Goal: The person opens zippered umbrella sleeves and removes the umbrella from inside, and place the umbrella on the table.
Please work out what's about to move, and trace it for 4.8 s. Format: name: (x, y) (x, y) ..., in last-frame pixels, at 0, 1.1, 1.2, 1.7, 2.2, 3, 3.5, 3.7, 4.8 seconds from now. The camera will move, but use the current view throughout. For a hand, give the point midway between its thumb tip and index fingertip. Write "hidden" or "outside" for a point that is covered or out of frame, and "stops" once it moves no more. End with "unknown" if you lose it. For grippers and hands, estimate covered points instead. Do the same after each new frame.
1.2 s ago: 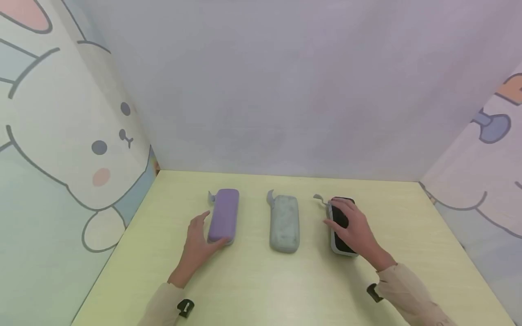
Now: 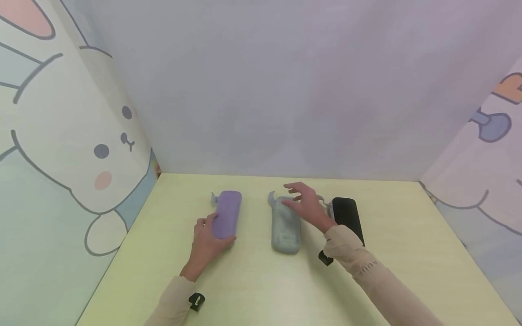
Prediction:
left hand: (224, 227) (215, 227) stops
right hand: (284, 195) (257, 192) (256, 191) (249, 189) (244, 192) (239, 197) (239, 199) (240, 199) (245, 197)

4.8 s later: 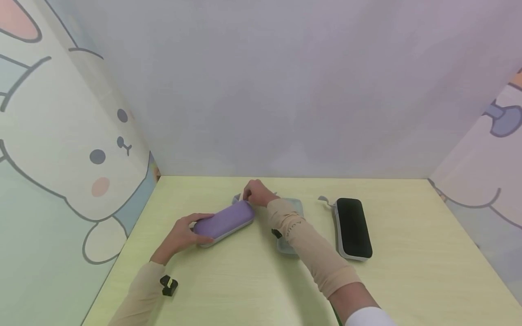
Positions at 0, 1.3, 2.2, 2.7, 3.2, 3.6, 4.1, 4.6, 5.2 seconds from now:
right hand: (246, 200) (250, 202) (253, 203) stops

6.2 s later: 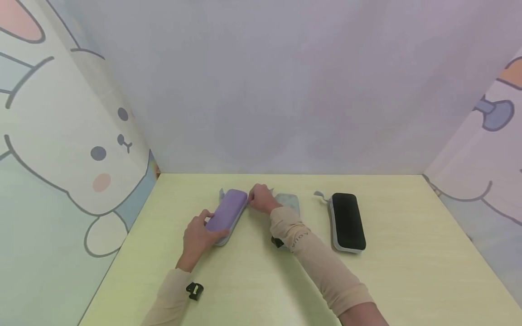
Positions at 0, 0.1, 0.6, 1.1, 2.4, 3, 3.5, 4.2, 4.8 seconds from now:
right hand: (253, 204) (253, 204) (252, 206) (251, 208) (248, 212) (247, 213) (246, 215) (245, 218) (245, 221)

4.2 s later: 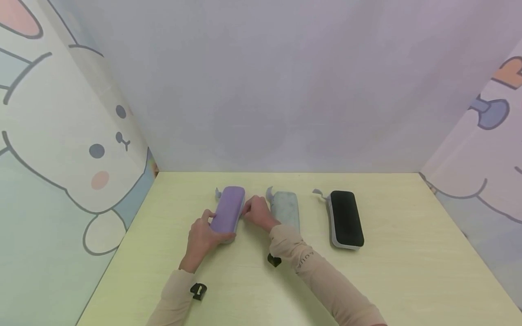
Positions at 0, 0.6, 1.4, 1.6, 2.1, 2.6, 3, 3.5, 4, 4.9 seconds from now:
right hand: (245, 216) (245, 218) (243, 224) (243, 225) (243, 228) (243, 232) (242, 235) (242, 239) stops

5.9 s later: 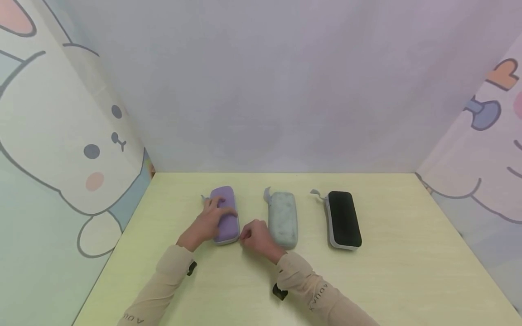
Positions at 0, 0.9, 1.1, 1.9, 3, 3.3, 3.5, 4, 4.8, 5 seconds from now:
left hand: (224, 225) (223, 224) (223, 224) (225, 222) (225, 224) (226, 225) (217, 221) (208, 217) stops

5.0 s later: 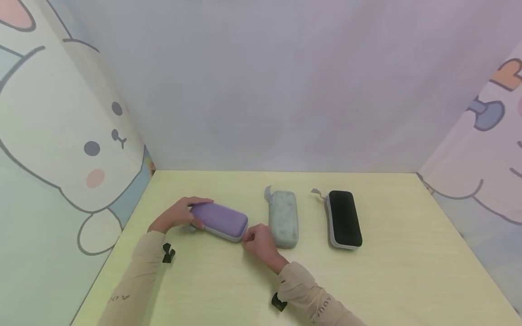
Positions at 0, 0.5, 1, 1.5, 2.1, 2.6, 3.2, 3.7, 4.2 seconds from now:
right hand: (244, 244) (244, 245) (243, 245) (242, 244) (239, 243) (236, 242) (228, 243) (223, 246) (213, 245)

